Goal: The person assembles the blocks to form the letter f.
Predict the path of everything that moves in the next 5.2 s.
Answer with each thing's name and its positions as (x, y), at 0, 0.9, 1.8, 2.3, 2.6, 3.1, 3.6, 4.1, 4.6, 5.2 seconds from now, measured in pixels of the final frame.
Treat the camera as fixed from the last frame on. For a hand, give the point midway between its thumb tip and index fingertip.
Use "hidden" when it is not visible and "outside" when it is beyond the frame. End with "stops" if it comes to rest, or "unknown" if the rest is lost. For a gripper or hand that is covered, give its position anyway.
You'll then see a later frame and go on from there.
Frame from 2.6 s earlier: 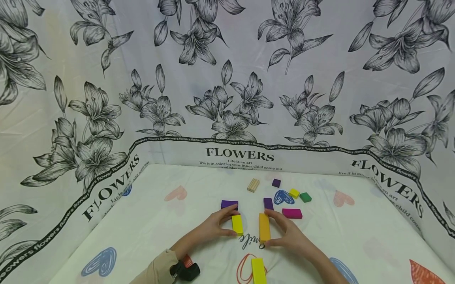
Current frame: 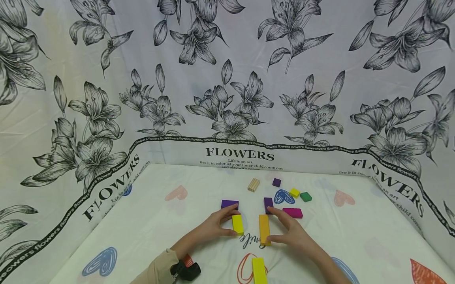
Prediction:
right hand: (261, 223) (286, 211) (292, 211) stops

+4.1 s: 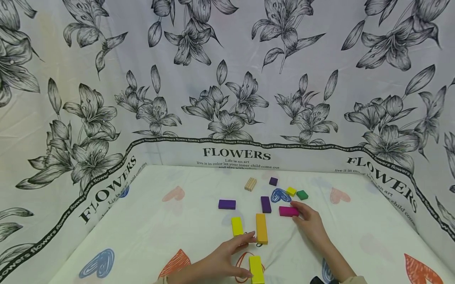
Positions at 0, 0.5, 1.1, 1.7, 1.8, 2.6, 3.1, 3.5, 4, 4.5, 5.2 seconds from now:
long yellow block: (257, 270) (257, 270) (257, 269) (257, 263) (257, 260) (263, 255) stops
left hand: (250, 254) (253, 263) (253, 262) (253, 256) (253, 254) (260, 250) (261, 249) (261, 249) (261, 249) (263, 248) (265, 244)

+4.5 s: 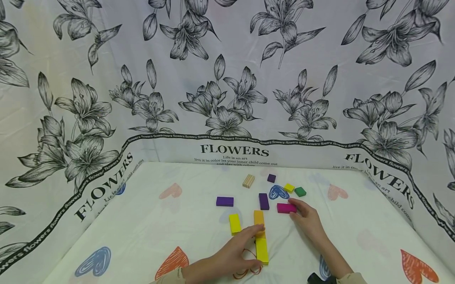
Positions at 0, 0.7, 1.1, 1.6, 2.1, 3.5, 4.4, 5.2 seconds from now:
short yellow block: (235, 223) (235, 223) (235, 223) (235, 223) (235, 223) (241, 214) (251, 201) (256, 201)
left hand: (261, 246) (262, 242) (262, 242) (244, 223) (235, 218) (236, 209) (246, 197) (251, 197)
right hand: (286, 206) (286, 204) (281, 198) (270, 206) (255, 227) (255, 231) (255, 231) unknown

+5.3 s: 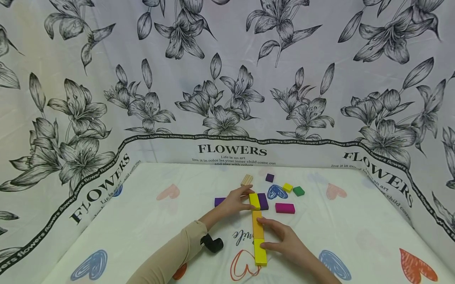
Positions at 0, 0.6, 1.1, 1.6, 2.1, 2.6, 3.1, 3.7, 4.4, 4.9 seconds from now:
left hand: (250, 197) (252, 199) (251, 199) (250, 199) (233, 192) (217, 197) (213, 201) stops

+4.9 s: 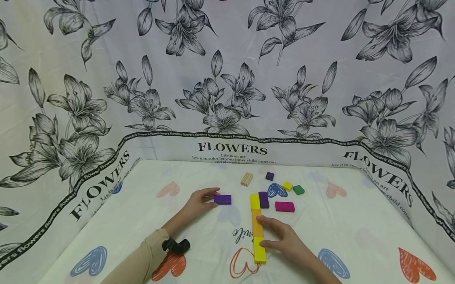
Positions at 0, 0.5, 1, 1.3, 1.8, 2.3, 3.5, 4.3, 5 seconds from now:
purple rectangular block: (223, 200) (227, 197) (233, 195) (237, 195) (240, 196) stops
left hand: (213, 198) (217, 196) (223, 193) (227, 193) (231, 194) (233, 195) (233, 196) (234, 196) (238, 200)

